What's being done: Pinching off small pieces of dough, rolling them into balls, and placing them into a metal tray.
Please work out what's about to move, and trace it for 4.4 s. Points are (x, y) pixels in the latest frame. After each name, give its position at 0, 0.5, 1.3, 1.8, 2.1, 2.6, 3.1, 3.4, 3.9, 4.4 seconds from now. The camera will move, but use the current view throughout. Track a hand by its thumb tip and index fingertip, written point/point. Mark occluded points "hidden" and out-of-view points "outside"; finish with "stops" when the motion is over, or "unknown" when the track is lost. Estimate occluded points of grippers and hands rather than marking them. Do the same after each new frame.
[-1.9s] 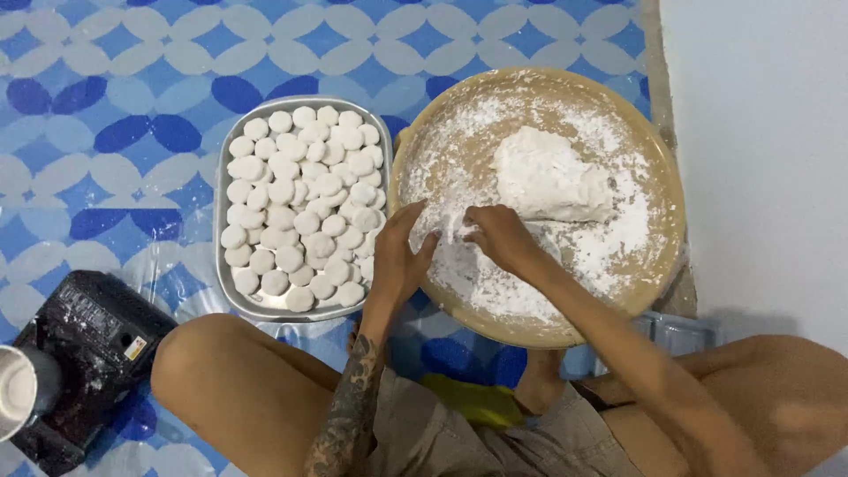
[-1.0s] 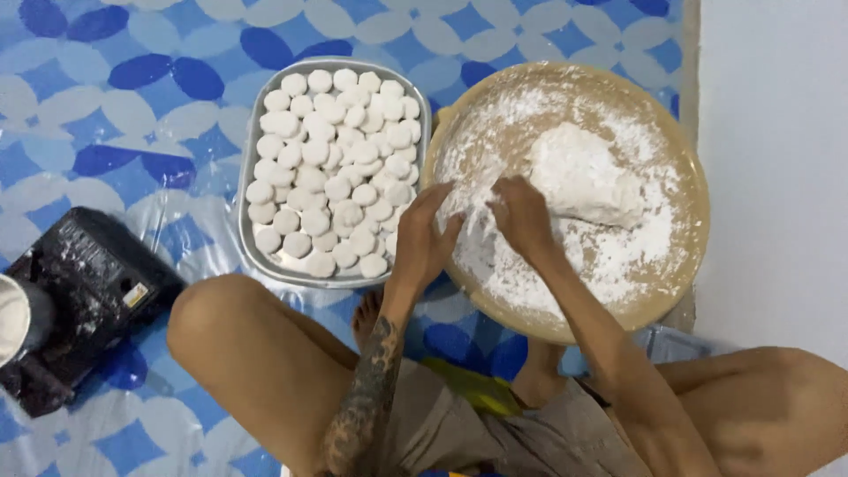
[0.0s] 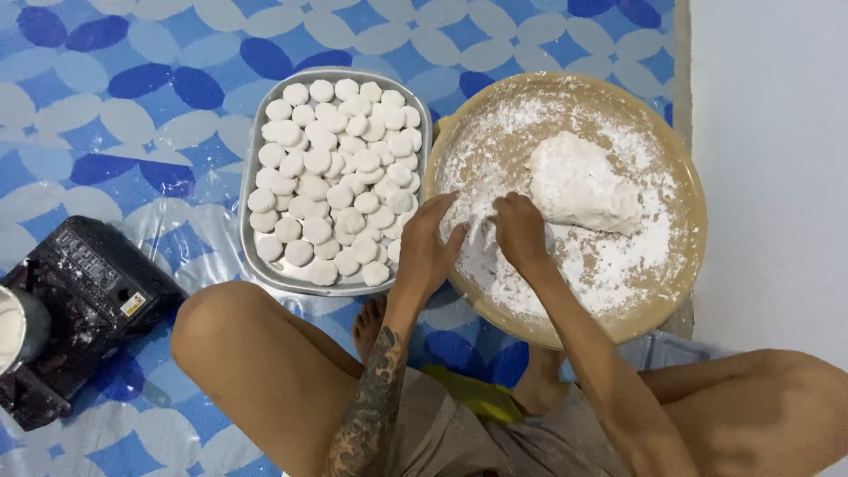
small white dough piece: (485, 215) (482, 216) (483, 223) (521, 222) (519, 219) (528, 224) (530, 225) (518, 223) (524, 228) (526, 216)
left hand: (461, 225)/(458, 195) (465, 223)/(462, 193) (474, 226)/(479, 203) (510, 230)/(514, 213) (512, 226)/(516, 208) (527, 234)/(519, 223) (525, 229)/(532, 214) (518, 225)/(522, 211) (519, 227)/(523, 212) (522, 228)/(523, 205)
right hand: (493, 217)/(496, 210) (500, 222)/(491, 207) (484, 239)/(491, 222) (519, 234)/(534, 216) (523, 228)/(527, 214) (537, 220)/(541, 215) (522, 233)/(538, 221) (519, 232)/(524, 219) (523, 236)/(533, 227) (525, 230)/(533, 211)

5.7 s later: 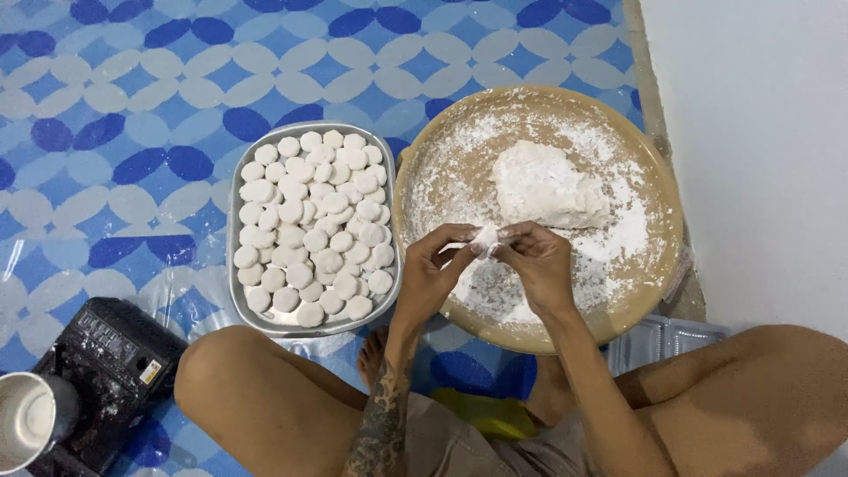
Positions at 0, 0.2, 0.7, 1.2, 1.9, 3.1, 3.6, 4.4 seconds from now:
left hand: (480, 245)/(478, 235) (486, 241)/(481, 226) (474, 233)/(476, 223) (467, 233)/(470, 225) (478, 235)/(476, 224) stops
right hand: (489, 249)/(500, 232) (492, 241)/(497, 237) (489, 237)/(497, 230) (482, 245)/(490, 232) (491, 237)/(495, 228) (492, 238)/(500, 228) (494, 231)/(506, 212) (489, 235)/(498, 224)

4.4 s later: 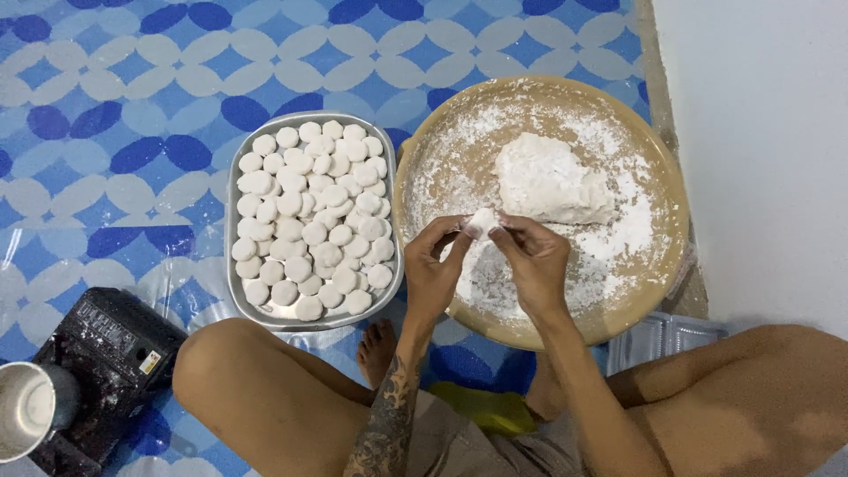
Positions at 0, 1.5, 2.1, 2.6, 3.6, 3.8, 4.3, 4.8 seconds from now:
small white dough piece: (482, 223) (489, 225) (486, 221) (483, 222) (488, 224) (487, 222) (487, 228) (490, 238)
left hand: (473, 227)/(474, 220) (492, 237)/(479, 206) (475, 231)/(473, 210) (477, 229)/(474, 213) (484, 231)/(478, 214) (480, 230)/(477, 217) (473, 231)/(471, 222) (483, 244)/(478, 228)
right hand: (489, 231)/(499, 220) (496, 225)/(506, 215) (490, 232)/(502, 216) (492, 231)/(498, 215) (490, 237)/(505, 212) (494, 229)/(507, 218) (495, 234)/(512, 209) (501, 239)/(516, 211)

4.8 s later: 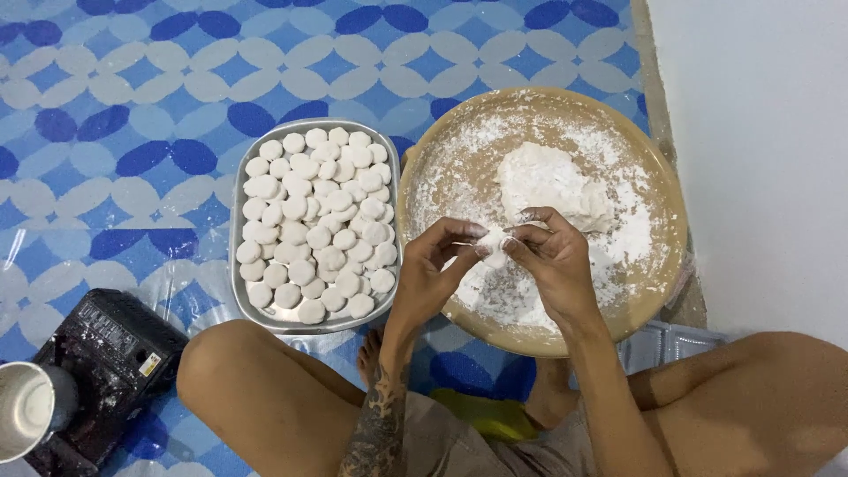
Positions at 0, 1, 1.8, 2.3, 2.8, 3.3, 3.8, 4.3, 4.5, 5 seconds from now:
right hand: (504, 243)/(519, 217) (486, 243)/(496, 222) (498, 236)/(497, 229) (502, 231)/(492, 232) (497, 237)/(491, 232) (493, 243)/(493, 235) (505, 232)/(500, 225) (494, 237)/(494, 229) stops

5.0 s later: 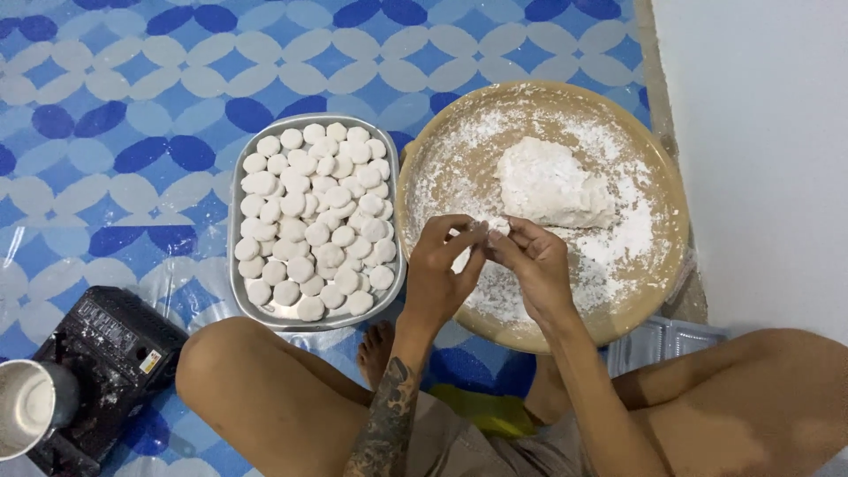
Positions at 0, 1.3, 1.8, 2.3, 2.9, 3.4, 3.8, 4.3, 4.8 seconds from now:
left hand: (478, 242)/(485, 231) (474, 243)/(479, 229) (475, 249)/(484, 224) (483, 245)/(482, 220) (481, 238)/(477, 218) (481, 239)/(479, 223) (477, 235)/(473, 225) stops
right hand: (493, 233)/(492, 220) (488, 244)/(487, 227) (491, 238)/(494, 218) (501, 236)/(510, 225) (496, 237)/(504, 220) (497, 232)/(505, 225) (494, 233)/(503, 225) stops

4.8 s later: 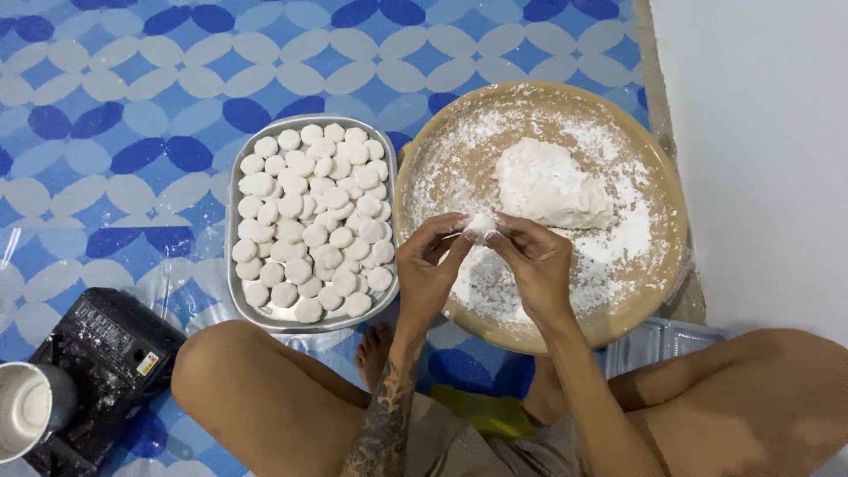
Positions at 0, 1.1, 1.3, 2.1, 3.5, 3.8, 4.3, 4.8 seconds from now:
small white dough piece: (480, 227) (473, 226) (468, 231) (445, 226) (303, 149) hidden hidden hidden
left hand: (474, 233)/(469, 222) (471, 233)/(468, 218) (463, 233)/(458, 218) (440, 228)/(437, 219) (287, 153)/(278, 141) (389, 149)/(387, 135) (525, 224)/(524, 186) (522, 224)/(517, 205)
right hand: (487, 235)/(496, 223) (486, 229)/(489, 221) (469, 243)/(478, 223) (450, 235)/(460, 212) (311, 152)/(314, 135) (415, 159)/(415, 147) (548, 229)/(545, 190) (541, 217)/(537, 198)

